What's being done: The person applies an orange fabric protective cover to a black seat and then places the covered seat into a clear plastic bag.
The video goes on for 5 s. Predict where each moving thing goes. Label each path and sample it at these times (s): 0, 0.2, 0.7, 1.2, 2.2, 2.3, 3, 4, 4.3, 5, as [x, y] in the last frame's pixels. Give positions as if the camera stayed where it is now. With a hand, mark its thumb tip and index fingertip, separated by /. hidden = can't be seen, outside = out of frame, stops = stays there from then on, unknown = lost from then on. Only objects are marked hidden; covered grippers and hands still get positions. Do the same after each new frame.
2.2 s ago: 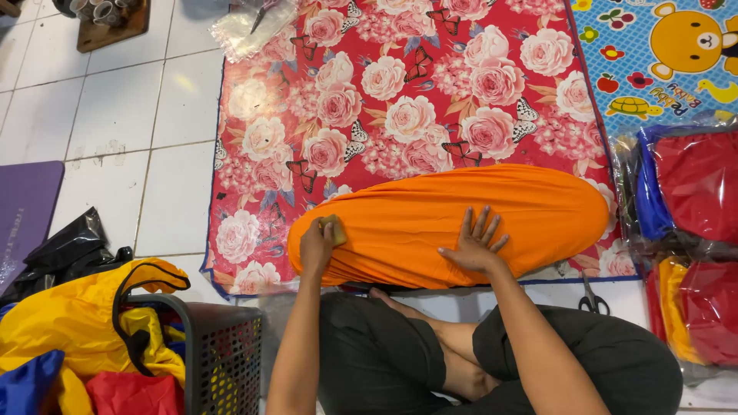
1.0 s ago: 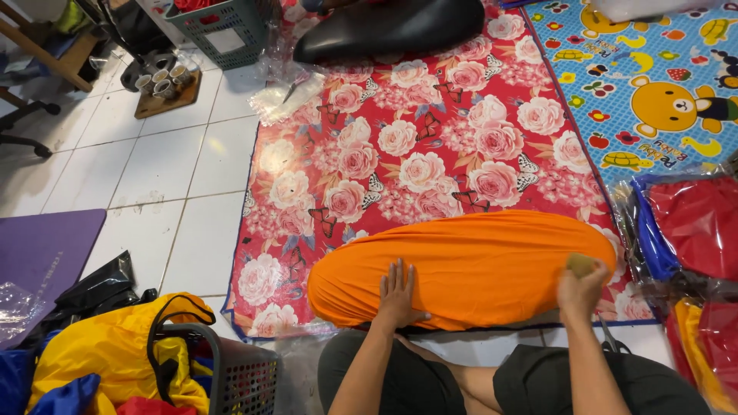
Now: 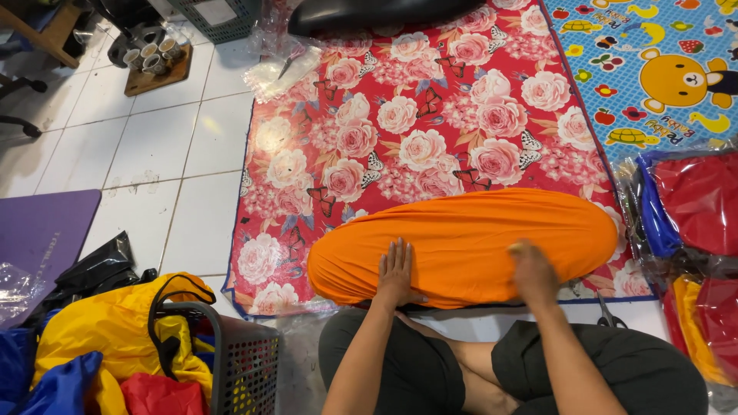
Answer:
yellowish tape roll: [518, 250] [573, 243] [473, 281] [451, 289] [453, 289] [518, 276] [543, 234] [498, 197] [632, 218] [625, 228]
left hand: [427, 299]/[408, 245] [424, 301]/[406, 244] [422, 304]/[408, 243] [422, 305]/[410, 246] [410, 305]/[414, 244] [411, 305]/[412, 244] [415, 307]/[416, 245] [406, 300]/[412, 247] [409, 278]/[413, 241] [412, 282]/[415, 243]
right hand: [514, 252]/[519, 247] [565, 243]/[585, 238] [469, 284]/[471, 271] [454, 294]/[452, 280] [464, 294]/[459, 280] [521, 281]/[523, 270] [541, 240]/[549, 232] [499, 198]/[497, 195] [628, 217]/[636, 227] [628, 228]/[633, 226]

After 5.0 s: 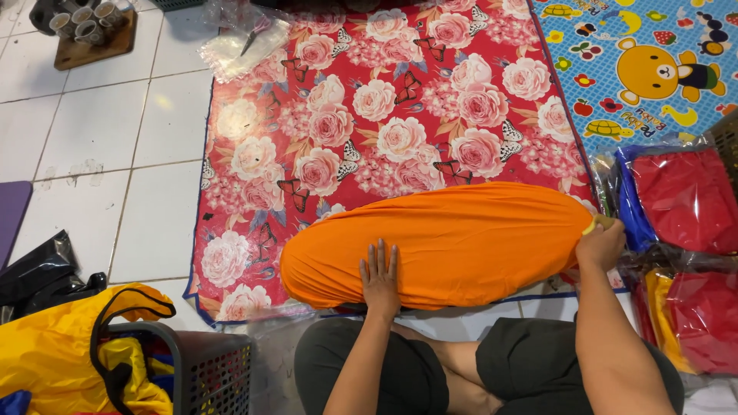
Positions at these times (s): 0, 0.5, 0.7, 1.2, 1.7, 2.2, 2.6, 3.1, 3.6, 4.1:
yellowish tape roll: [598, 225] [593, 250] [562, 257] [472, 277] [409, 287] [278, 270] [256, 270] [270, 240] [250, 253] [306, 217]
left hand: [389, 284]/[392, 246] [386, 291]/[390, 251] [386, 288]/[391, 250] [425, 301]/[416, 268] [405, 290]/[402, 286] [275, 271]/[269, 261] [253, 270]/[245, 264] [264, 238]/[264, 230] [246, 251]/[239, 247] [301, 208]/[292, 206]
right hand: [601, 226]/[605, 223] [584, 252]/[596, 255] [602, 261]/[608, 264] [469, 282]/[477, 269] [421, 315]/[436, 279] [438, 258]/[469, 228] [431, 258]/[459, 225] stops

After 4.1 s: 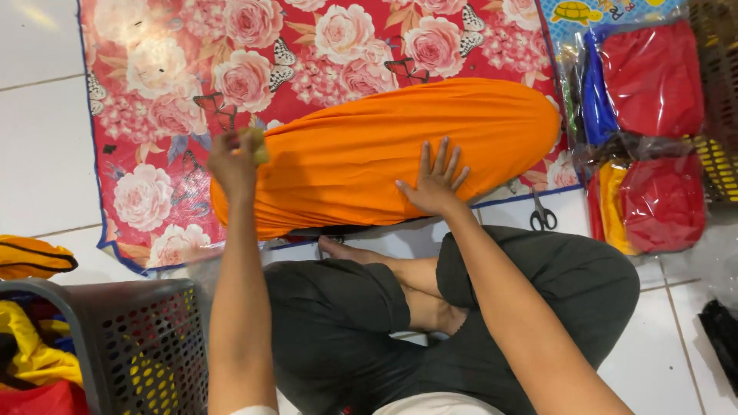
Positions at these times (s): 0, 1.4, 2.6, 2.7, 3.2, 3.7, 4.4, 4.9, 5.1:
yellowish tape roll: [254, 146] [358, 146] [449, 89] [389, 101] [550, 119] [547, 157] hidden hidden hidden
left hand: [246, 136]/[235, 134] [341, 133]/[341, 124] [339, 137]/[331, 153] [338, 140]/[329, 155] [343, 141]/[334, 152] [367, 191]/[365, 166] [440, 280]/[431, 275] [464, 339]/[439, 325] [446, 336]/[433, 336]
right hand: [398, 181]/[426, 142] [360, 146]/[368, 121] [444, 83]/[462, 65] [380, 101]/[389, 82] [548, 115]/[554, 111] [546, 155]/[557, 153] [486, 229]/[492, 203] [492, 290]/[501, 277] [488, 324]/[488, 301]

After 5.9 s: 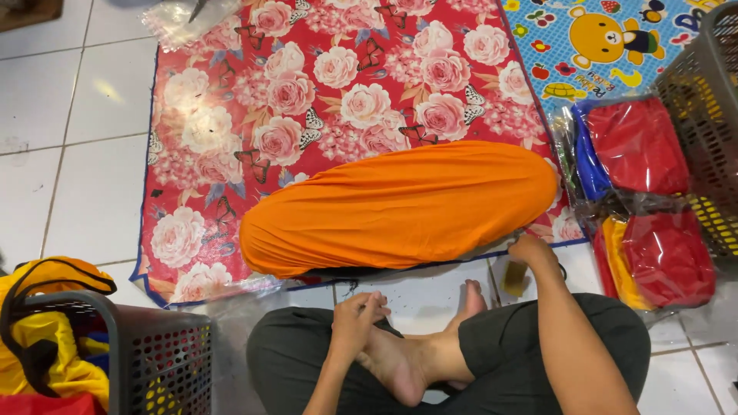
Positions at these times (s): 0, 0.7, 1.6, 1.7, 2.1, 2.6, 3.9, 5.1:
orange fabric seat cover: [399, 209] [406, 208] [406, 206] [407, 205] [411, 205] [407, 204] [411, 204] [413, 201]
black motorcycle seat: [399, 214] [406, 213] [407, 211] [407, 211] [411, 211] [407, 210] [412, 211] [415, 214]
left hand: [378, 297]/[384, 304] [309, 268]/[315, 272] [305, 264]/[301, 265] [304, 264]/[301, 266] [306, 262]/[302, 265] [305, 263]/[301, 267] [306, 265]/[305, 268] [306, 258]/[314, 258]
right hand: [515, 249]/[524, 252] [534, 206]/[527, 201] [540, 212]/[529, 201] [541, 210]/[530, 198] [544, 213]/[532, 200] [542, 212]/[531, 202] [566, 201]/[569, 205] [563, 188]/[561, 197]

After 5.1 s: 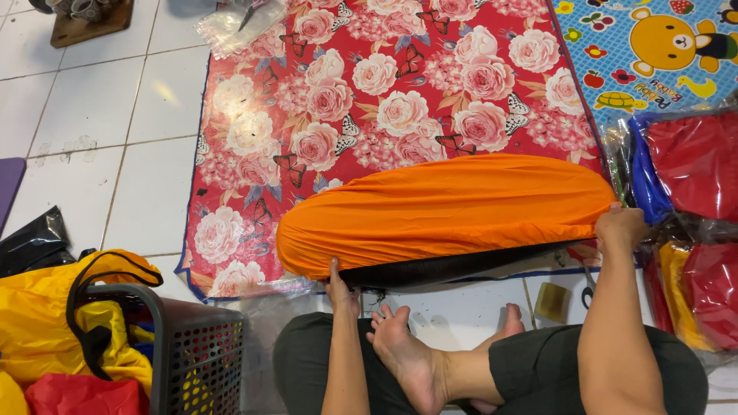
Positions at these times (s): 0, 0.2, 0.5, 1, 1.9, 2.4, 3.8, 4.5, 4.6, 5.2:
orange fabric seat cover: [445, 211] [442, 214] [435, 212] [358, 224] [325, 204] [377, 242] [318, 246] [310, 246] [307, 244] [344, 207]
black motorcycle seat: [445, 225] [442, 228] [441, 228] [444, 230] [443, 265] stops
left hand: [331, 262]/[340, 262] [330, 264]/[331, 261] [326, 265]/[322, 265] [320, 267]/[303, 268] [193, 215]/[140, 199] [240, 239]/[236, 176] [223, 234]/[215, 233] [181, 256]/[167, 267] [167, 260]/[152, 272] [178, 227]/[166, 215]
right hand: [616, 206]/[614, 216] [615, 219]/[619, 223] [616, 196]/[624, 193] [442, 202]/[440, 187] [487, 161]/[492, 153] [546, 204]/[535, 200] [498, 237]/[497, 231] [410, 183]/[419, 184] [424, 184]/[433, 187] [528, 156]/[527, 149]

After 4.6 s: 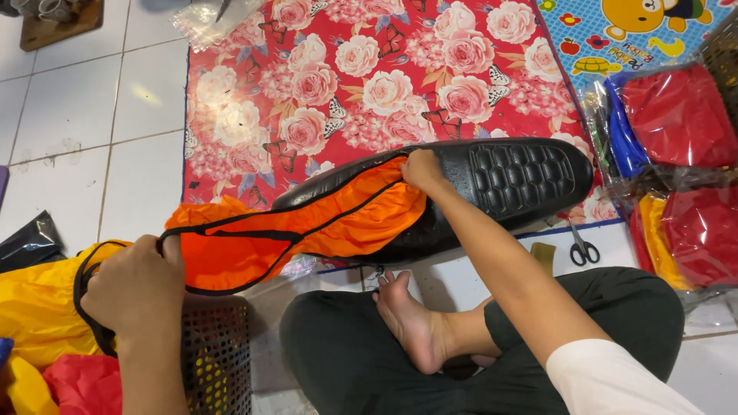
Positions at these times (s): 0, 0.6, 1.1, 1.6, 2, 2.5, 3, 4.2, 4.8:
orange fabric seat cover: [297, 225] [332, 181] [382, 165] [389, 142] [421, 221] [419, 125] [416, 169] [399, 191] [396, 186]
left hand: [163, 240]/[148, 254] [171, 210]/[158, 199] [208, 196]/[206, 188] [178, 157]/[177, 140] [243, 242]/[256, 225] [212, 179]/[214, 158] [290, 230]/[279, 223] [296, 246]/[293, 251] [287, 252]/[283, 256]
right hand: [404, 166]/[413, 169] [496, 125]/[494, 119] [569, 91]/[587, 75] [634, 35]/[636, 21] [605, 193]/[601, 187] [646, 86]/[658, 75] [553, 177]/[554, 169] [435, 171]/[430, 114] [404, 213]/[402, 190]

